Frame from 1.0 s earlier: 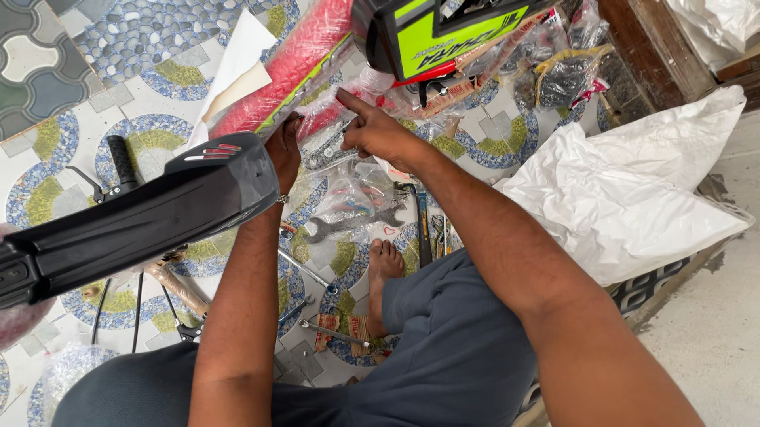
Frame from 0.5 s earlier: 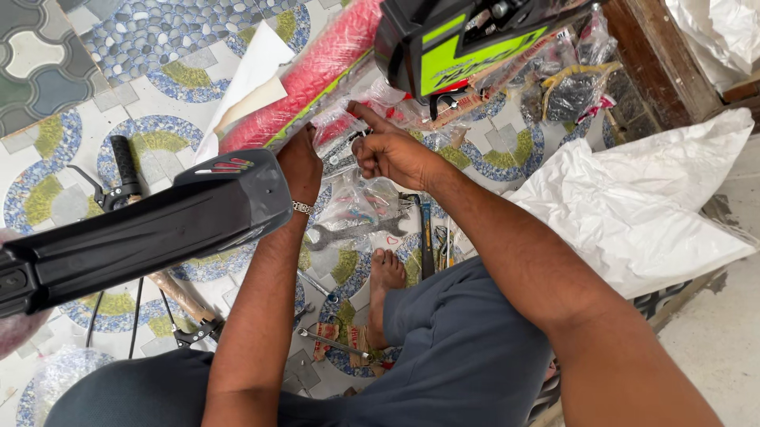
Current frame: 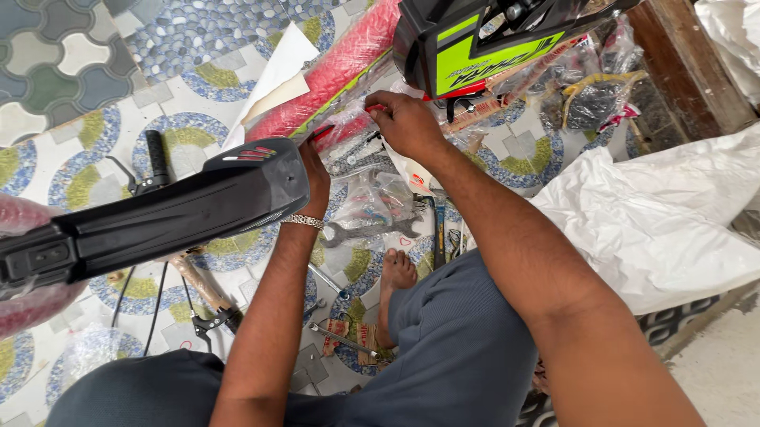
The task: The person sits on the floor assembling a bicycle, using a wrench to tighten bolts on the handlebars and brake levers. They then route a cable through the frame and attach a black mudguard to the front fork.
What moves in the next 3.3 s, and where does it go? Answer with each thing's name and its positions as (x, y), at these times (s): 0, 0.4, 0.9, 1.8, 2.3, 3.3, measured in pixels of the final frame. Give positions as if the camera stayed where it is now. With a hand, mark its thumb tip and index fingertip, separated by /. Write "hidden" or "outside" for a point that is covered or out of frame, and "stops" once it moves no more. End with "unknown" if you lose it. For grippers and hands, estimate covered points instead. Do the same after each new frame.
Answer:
thin black cable: hidden (365, 119) (371, 125) (393, 70) stops
right hand: (371, 115)/(368, 104) (358, 128)/(361, 117) (397, 131)/(394, 122) (475, 176)/(478, 171) (503, 155)/(498, 146) (478, 239)/(476, 239)

